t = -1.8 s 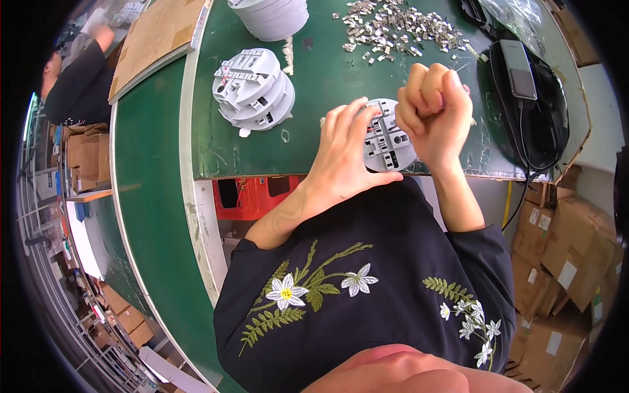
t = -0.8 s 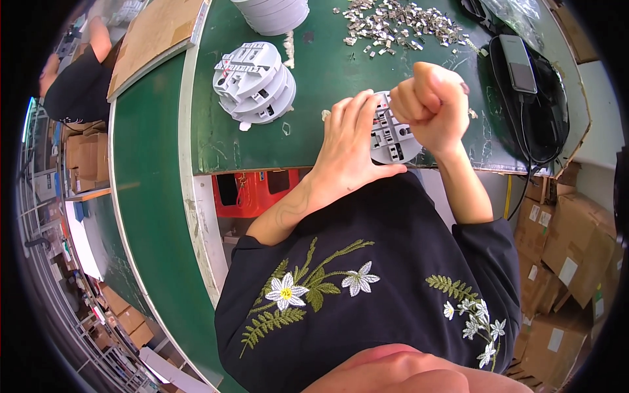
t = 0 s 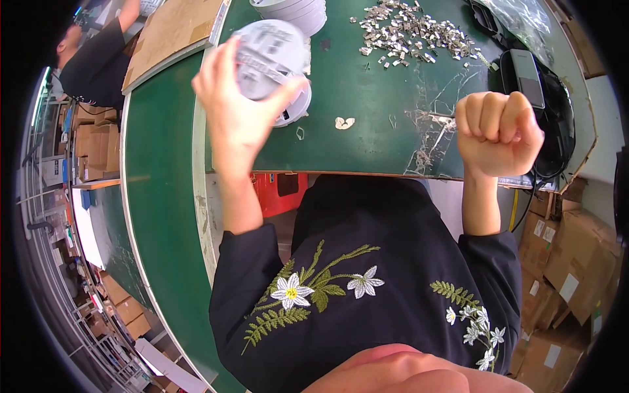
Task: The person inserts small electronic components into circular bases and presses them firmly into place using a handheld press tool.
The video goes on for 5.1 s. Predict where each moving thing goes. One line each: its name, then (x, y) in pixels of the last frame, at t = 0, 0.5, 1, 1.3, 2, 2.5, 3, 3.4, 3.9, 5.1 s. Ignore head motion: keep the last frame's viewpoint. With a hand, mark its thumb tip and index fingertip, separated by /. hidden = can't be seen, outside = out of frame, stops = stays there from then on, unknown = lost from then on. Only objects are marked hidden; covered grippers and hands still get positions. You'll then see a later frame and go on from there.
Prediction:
small screwdriver-like press tool with purple handle: (491, 128) (486, 118) (331, 125) (352, 91) (388, 60) (460, 114) (461, 130) (455, 129) (457, 135) (421, 132)
round grey plastic base: (269, 59) (267, 71) (254, 88) (237, 91) stops
round grey plastic base: hidden outside outside outside (296, 2) (383, 129) (401, 140) (401, 138) (401, 136) (395, 137)
small metal clip: hidden hidden hidden hidden hidden (425, 111) (417, 136) (414, 135) (415, 131) (395, 128)
left hand: (300, 89)/(248, 39) (281, 89)/(268, 36) (266, 120)/(260, 57) (268, 37)/outside (344, 19)/outside (392, 166)/(378, 103) (404, 148)/(406, 130) (401, 143)/(405, 136) (401, 137)/(403, 132) (386, 137)/(390, 127)
right hand: (525, 115)/(510, 142) (472, 91)/(479, 124) (310, 94)/(304, 99) (325, 98)/(319, 99) (377, 58)/(371, 52) (431, 115)/(426, 105) (430, 139)/(427, 133) (424, 141)/(422, 136) (425, 141)/(424, 133) (416, 138)/(407, 128)

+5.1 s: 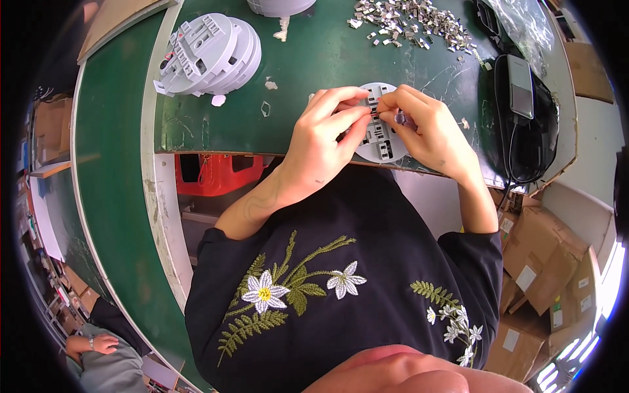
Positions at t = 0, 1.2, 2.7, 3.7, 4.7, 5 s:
small screwdriver-like press tool with purple handle: (403, 120) (444, 102) (434, 116) (428, 108) (438, 83) (439, 103)
left hand: (363, 120)/(370, 111) (379, 111)/(376, 110) (381, 156)/(381, 88) (382, 156)/(384, 85) (385, 121)/(385, 118) (381, 124)/(381, 119)
right hand: (396, 125)/(388, 113) (418, 98)/(412, 92) (442, 87)/(439, 131) (427, 81)/(419, 115) (413, 82)/(405, 78) (406, 113)/(400, 108)

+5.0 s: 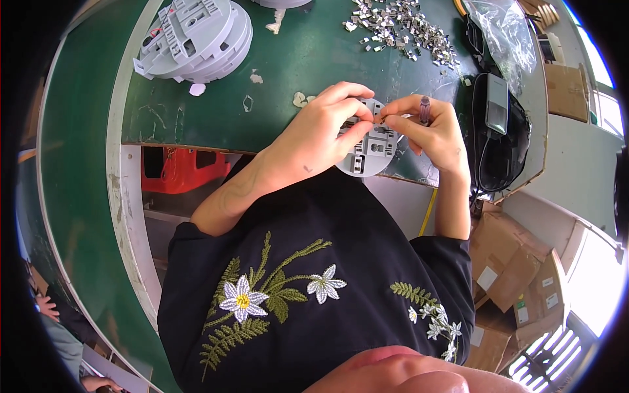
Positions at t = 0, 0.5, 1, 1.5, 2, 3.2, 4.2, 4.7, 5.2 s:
small screwdriver-like press tool with purple handle: (424, 114) (418, 114) (416, 111) (387, 133) (381, 141) (430, 113) (449, 135) (439, 132) (440, 118)
round grey plastic base: (365, 139) (364, 139) (363, 138) (356, 137) (355, 137) (365, 138) (272, 145) (127, 131) (69, 206)
small metal clip: (378, 122) (376, 122) (375, 122) (362, 121) (359, 121) hidden hidden hidden hidden
left hand: (365, 129)/(365, 125) (364, 127)/(364, 125) (363, 127)/(365, 123) (350, 124)/(355, 120) (348, 125)/(353, 121) (358, 163)/(368, 102) (177, 164)/(243, 79) (90, 171)/(109, 121) (202, 70)/(179, 8)
right hand: (390, 121)/(384, 115) (383, 124)/(378, 118) (382, 122)/(378, 119) (373, 132)/(369, 124) (369, 136)/(365, 123) (447, 78)/(430, 125) (485, 123)/(464, 152) (464, 109)/(454, 141) (433, 94)/(434, 122)

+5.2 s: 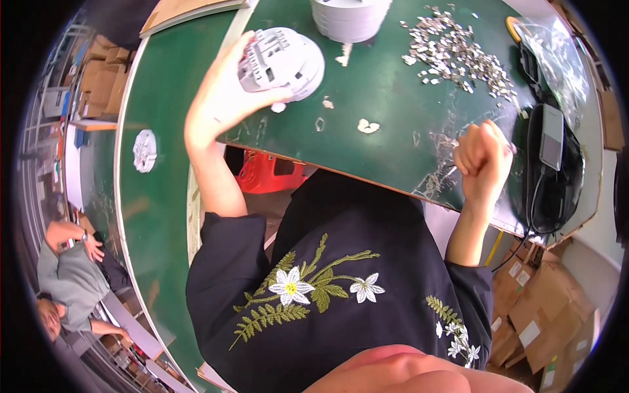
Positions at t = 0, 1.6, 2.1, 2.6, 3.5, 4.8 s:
small screwdriver-like press tool with purple handle: (486, 149) (468, 139) (453, 146) (434, 166) (437, 168) (477, 137)
round grey plastic base: (271, 61) (427, 163) (422, 162) (416, 162) (417, 163) (421, 159)
left hand: (281, 93)/(257, 38) (427, 155)/(432, 146) (419, 151)/(424, 143) (410, 154)/(417, 149) (420, 195)/(422, 141) (420, 181)/(428, 133)
right hand: (481, 125)/(481, 154) (449, 147)/(444, 146) (440, 151)/(436, 150) (437, 169)/(428, 151) (434, 166)/(428, 157) (502, 104)/(480, 147)

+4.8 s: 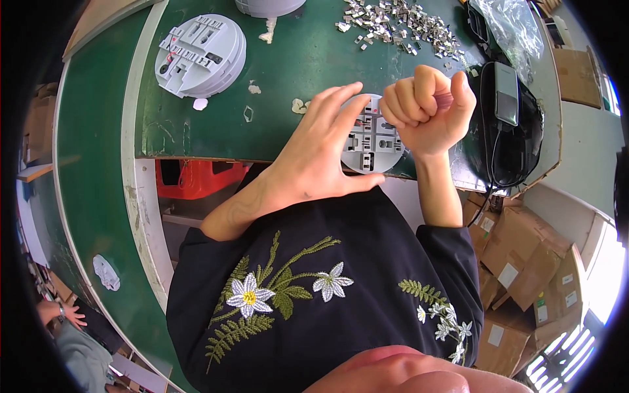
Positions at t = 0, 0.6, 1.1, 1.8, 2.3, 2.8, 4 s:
small screwdriver-like press tool with purple handle: (432, 103) (415, 110) (479, 172) (402, 72) (404, 62) (441, 112) (404, 100)
round grey plastic base: (369, 135) (368, 137) (306, 162) (86, 164) stops
round grey plastic base: (198, 54) (198, 54) (198, 54) (194, 55) (347, 115) (374, 123) (362, 119)
small metal clip: hidden hidden hidden hidden hidden (396, 113) (370, 106)
left hand: (369, 156)/(372, 104) (368, 168)/(370, 99) (305, 195)/(301, 107) (215, 72)/(168, 32) (347, 151)/(342, 73) (376, 153)/(380, 97) (355, 113)/(360, 105)
right hand: (460, 67)/(435, 113) (438, 72)/(408, 120) (519, 206)/(459, 170) (383, 74)/(382, 69) (381, 63)/(378, 54) (400, 120)/(398, 106) (379, 114)/(378, 107)

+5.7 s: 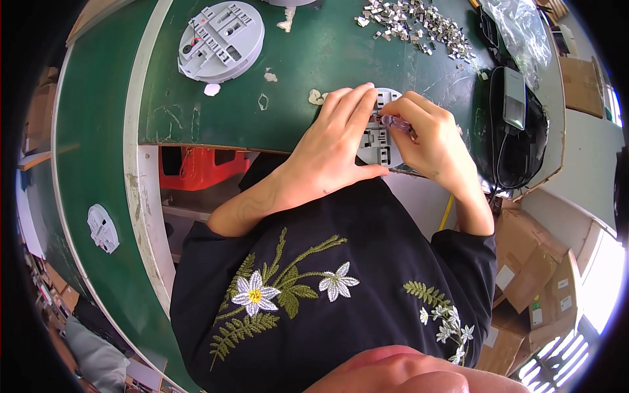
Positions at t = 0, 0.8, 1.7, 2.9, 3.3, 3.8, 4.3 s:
small screwdriver-like press tool with purple handle: (397, 124) (462, 104) (428, 103) (505, 134) (484, 112) (481, 92) (417, 33)
round grey plastic base: (381, 128) (382, 126) (383, 127) (350, 85) (155, 80) (103, 99) (103, 99)
round grey plastic base: (220, 40) (220, 40) (220, 40) (220, 40) (220, 40) (220, 40) (345, 55)
left hand: (378, 165)/(380, 94) (375, 165)/(378, 91) (377, 166)/(381, 91) (317, 112)/(331, 65) (101, 108)/(151, 68) (235, 36)/(182, 13) (340, 100)/(333, 16)
right hand: (398, 127)/(390, 117) (458, 68)/(456, 109) (415, 72)/(418, 116) (548, 142)/(514, 150) (519, 107)/(498, 126) (481, 68)/(477, 89) (405, 31)/(404, 25)

